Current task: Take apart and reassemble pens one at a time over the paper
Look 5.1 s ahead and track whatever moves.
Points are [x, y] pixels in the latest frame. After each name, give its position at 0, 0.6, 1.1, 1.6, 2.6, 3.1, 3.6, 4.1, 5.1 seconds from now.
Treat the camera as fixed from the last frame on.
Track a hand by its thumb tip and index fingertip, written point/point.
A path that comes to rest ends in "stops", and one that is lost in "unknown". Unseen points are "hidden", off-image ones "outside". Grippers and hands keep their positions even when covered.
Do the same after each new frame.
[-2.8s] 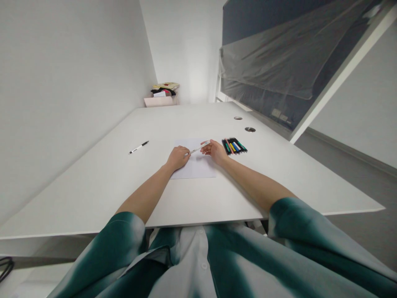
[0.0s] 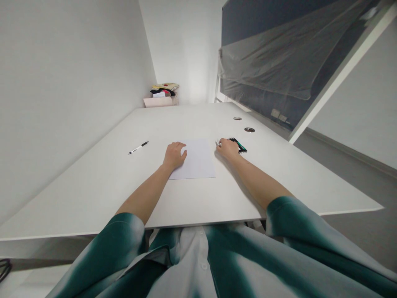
white pen with black grip: [139, 147] [139, 147] [139, 147] [139, 147] [139, 147] [139, 147] [138, 147] [141, 149] [173, 142]
left hand: [185, 151]/[186, 147] [186, 151]/[187, 151] [186, 151]/[187, 151] [184, 152]/[184, 151] [181, 155]/[181, 152] [149, 149]/[146, 147] [137, 152]/[134, 148] [142, 151]/[140, 149] [164, 142]/[166, 143]
right hand: [218, 146]/[219, 145] [217, 148]/[218, 146] [222, 146]/[222, 145] [209, 148]/[208, 147] [203, 155]/[203, 153] [203, 155]/[202, 152] [204, 155]/[203, 153] [203, 155]/[203, 153] [200, 158]/[199, 155]

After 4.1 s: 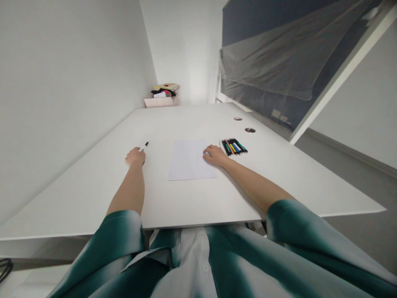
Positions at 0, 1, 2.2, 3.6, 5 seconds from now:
white pen with black grip: [141, 150] [173, 143] [192, 149] stops
left hand: [143, 152]/[140, 149] [164, 143]/[166, 144] [195, 159]/[196, 146] [182, 149]/[180, 149] [180, 150]/[179, 150]
right hand: [204, 156]/[203, 154] [200, 159]/[200, 156] [198, 155]/[192, 151] [204, 149]/[206, 147] [204, 149]/[205, 149]

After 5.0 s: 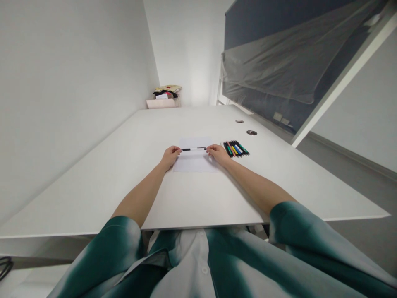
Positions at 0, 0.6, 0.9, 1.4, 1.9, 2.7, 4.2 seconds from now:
left hand: [181, 151]/[180, 151] [181, 151]/[181, 152] [181, 151]/[180, 152] [182, 150]/[181, 153] [182, 149]/[181, 154] [182, 148]/[180, 155] [187, 151]/[186, 157]

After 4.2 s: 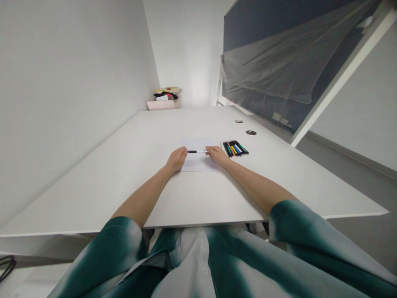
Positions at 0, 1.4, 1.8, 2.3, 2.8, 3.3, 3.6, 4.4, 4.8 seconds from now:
white pen with black grip: [198, 151] [200, 153] [200, 155] [200, 155] [200, 155] [201, 156] [201, 156] [207, 150] [204, 151]
small pen tip cone: hidden hidden hidden hidden hidden [188, 155] [189, 156] [177, 150] [179, 151]
left hand: [187, 150]/[186, 156] [188, 153]/[189, 154] [189, 153]/[188, 158] [190, 154]/[191, 157] [190, 154]/[189, 160] [189, 156]/[192, 155] [191, 157]/[193, 155] [179, 152]/[180, 152] [180, 152]/[182, 153]
right hand: [205, 146]/[206, 156] [202, 155]/[200, 155] [200, 156]/[197, 155] [201, 157]/[199, 155] [200, 156]/[198, 156] [201, 158]/[200, 156] [202, 158]/[200, 156] [210, 152]/[206, 150] [209, 153]/[204, 151]

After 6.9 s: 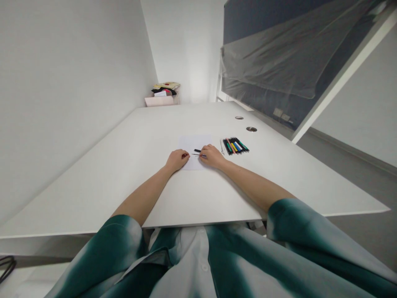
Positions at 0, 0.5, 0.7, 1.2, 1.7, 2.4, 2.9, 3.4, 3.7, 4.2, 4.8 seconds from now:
small pen spring: hidden [198, 158] [198, 158] [198, 158] [198, 158] [198, 158] [198, 158] [197, 158] [197, 159] [196, 159] [189, 154]
left hand: [188, 156]/[189, 157] [186, 156]/[187, 158] [186, 157]/[187, 157] [175, 152]/[175, 151] [175, 154]/[175, 151] [175, 154]/[175, 151] [175, 153]/[175, 150] [195, 162]/[199, 161] [193, 161]/[196, 162] [192, 159]/[192, 160] [187, 154]/[188, 155]
right hand: [200, 157]/[199, 158] [201, 156]/[200, 156] [203, 153]/[202, 154] [208, 148]/[207, 146] [207, 152]/[207, 152] [207, 152]/[207, 152] [207, 151]/[206, 148] [202, 155]/[198, 155] [201, 156]/[200, 157] [202, 154]/[201, 156] [203, 152]/[201, 154]

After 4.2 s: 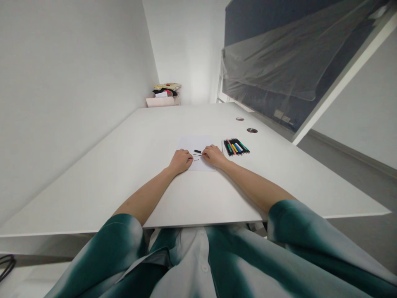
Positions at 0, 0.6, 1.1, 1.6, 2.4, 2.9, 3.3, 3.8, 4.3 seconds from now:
small pen spring: [196, 160] [190, 154] [190, 155] [190, 155] [194, 157] [194, 157] hidden hidden hidden
left hand: [192, 159]/[193, 161] [188, 154]/[188, 156] [187, 155]/[188, 156] [187, 155]/[188, 157] [186, 157]/[188, 152] [186, 157]/[188, 157] [188, 157]/[190, 156] [189, 156]/[191, 156] [192, 157]/[195, 155]

